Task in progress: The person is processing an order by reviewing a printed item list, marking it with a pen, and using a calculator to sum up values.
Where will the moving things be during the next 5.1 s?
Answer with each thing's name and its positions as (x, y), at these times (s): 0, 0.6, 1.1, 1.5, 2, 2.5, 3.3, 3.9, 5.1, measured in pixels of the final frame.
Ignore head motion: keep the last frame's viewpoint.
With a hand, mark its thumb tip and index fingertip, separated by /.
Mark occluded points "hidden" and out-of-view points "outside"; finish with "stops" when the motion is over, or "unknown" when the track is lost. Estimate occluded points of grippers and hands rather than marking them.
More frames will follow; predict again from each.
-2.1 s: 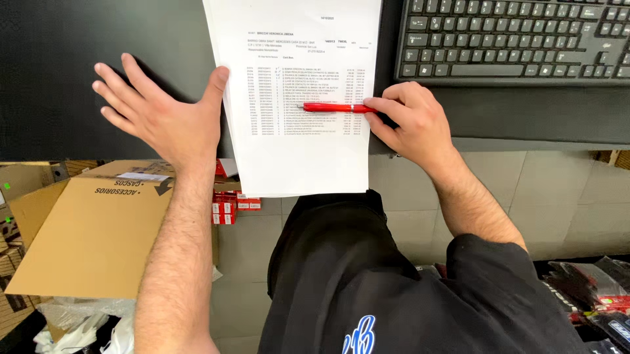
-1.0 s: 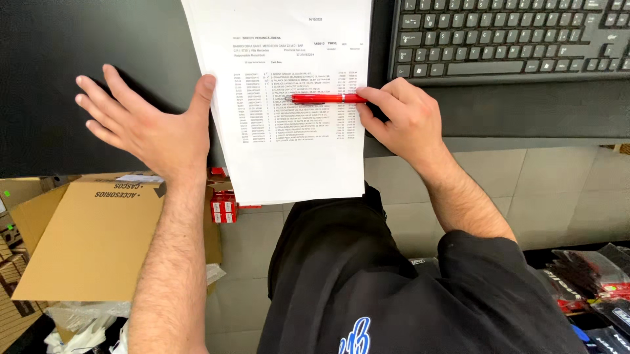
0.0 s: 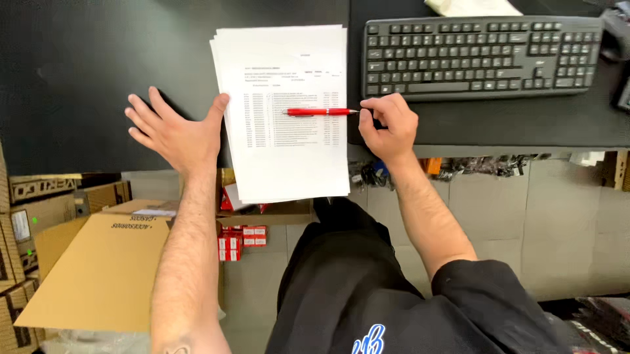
left hand: (229, 95)/(153, 91) (255, 114)/(243, 114) (427, 111)/(425, 141) (420, 113)/(417, 133) (414, 113)/(412, 132) (412, 114)/(412, 134) (414, 115)/(413, 135) (434, 116)/(427, 141) (443, 123)/(435, 146)
right hand: (361, 109)/(360, 105) (479, 214)/(482, 208) (621, 160)/outside (627, 115)/outside outside outside outside outside outside

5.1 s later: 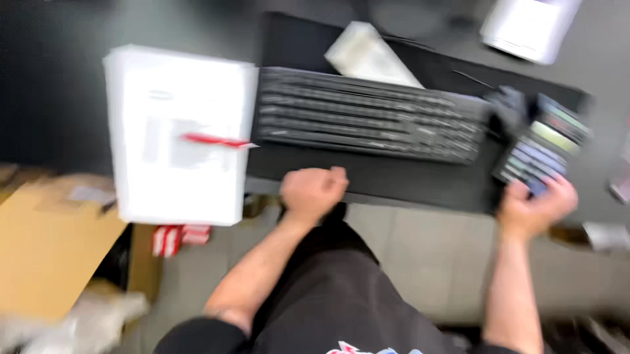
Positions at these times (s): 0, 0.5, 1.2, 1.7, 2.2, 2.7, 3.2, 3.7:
left hand: (332, 169)/(325, 188) (329, 159)/(324, 178) stops
right hand: (523, 184)/(542, 180) (524, 184)/(540, 191) (520, 185)/(547, 186) (508, 186)/(538, 172) (514, 185)/(539, 187) (519, 186)/(550, 183) (505, 188)/(533, 183) (504, 187)/(533, 184)

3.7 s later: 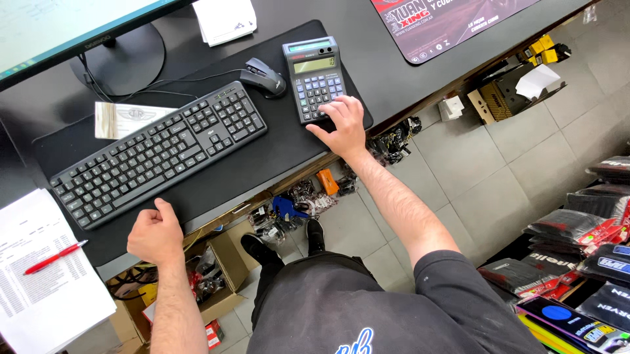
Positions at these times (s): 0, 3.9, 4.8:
right hand: (306, 126)/(318, 108) (312, 114)/(331, 104) (314, 113)/(332, 105)

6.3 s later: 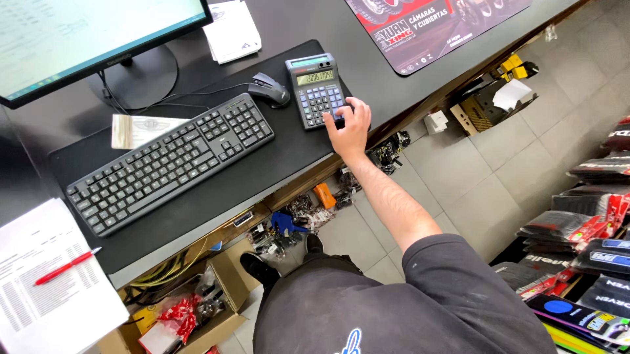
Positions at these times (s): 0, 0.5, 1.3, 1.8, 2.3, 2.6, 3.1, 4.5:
stack of printed paper sheets: (51, 285) (51, 285) (51, 285) (51, 285) (26, 281) stops
right hand: (323, 114)/(339, 117) (321, 114)/(338, 110) (307, 130)/(318, 113) (310, 125)/(319, 117) (309, 125)/(318, 117) (306, 126)/(314, 116) (306, 132)/(318, 118) (305, 134)/(314, 112)

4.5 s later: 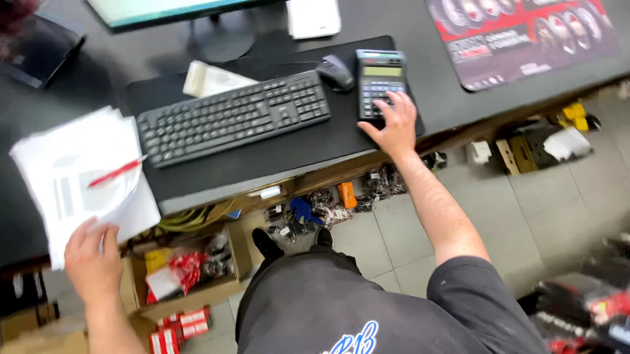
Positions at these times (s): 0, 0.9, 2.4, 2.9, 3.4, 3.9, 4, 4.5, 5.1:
red pen: (116, 172) (116, 172) (75, 151) stops
left hand: (111, 231)/(108, 228) (122, 227)/(130, 222) (49, 222)/(54, 224) (137, 233)/(140, 217) (103, 217)/(106, 221) (52, 222)/(50, 204) (51, 221)/(27, 202) (125, 223)/(130, 215) (52, 223)/(54, 217)
right hand: (358, 122)/(373, 103) (357, 121)/(375, 103) (359, 117)/(377, 102) (360, 117)/(377, 103) (360, 116)/(376, 104) (360, 116)/(377, 104) (360, 116)/(377, 103) (361, 116)/(378, 103) (192, 223)/(179, 215)

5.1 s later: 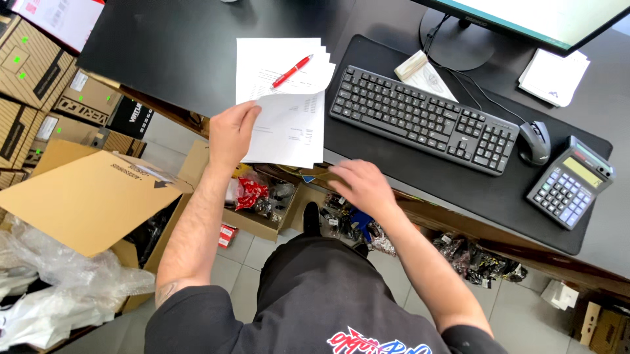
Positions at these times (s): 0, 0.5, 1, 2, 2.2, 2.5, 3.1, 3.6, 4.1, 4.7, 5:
left hand: (259, 110)/(261, 106) (265, 91)/(269, 87) (274, 114)/(275, 110) (264, 90)/(267, 87) (274, 87)/(274, 84) (275, 84)/(275, 82) (270, 89)/(266, 87) (272, 90)/(265, 86) (270, 92)/(265, 89) (270, 94)/(266, 92) (270, 98)/(267, 95)
right hand: (334, 179)/(333, 167) (303, 166)/(303, 150) (358, 177)/(364, 168) (528, 201)/(551, 197) (525, 197)/(551, 196) (520, 198)/(552, 197) (517, 202)/(563, 202) (518, 201)/(561, 205) (514, 198)/(568, 202) (515, 196)/(576, 204) (519, 197)/(579, 211)

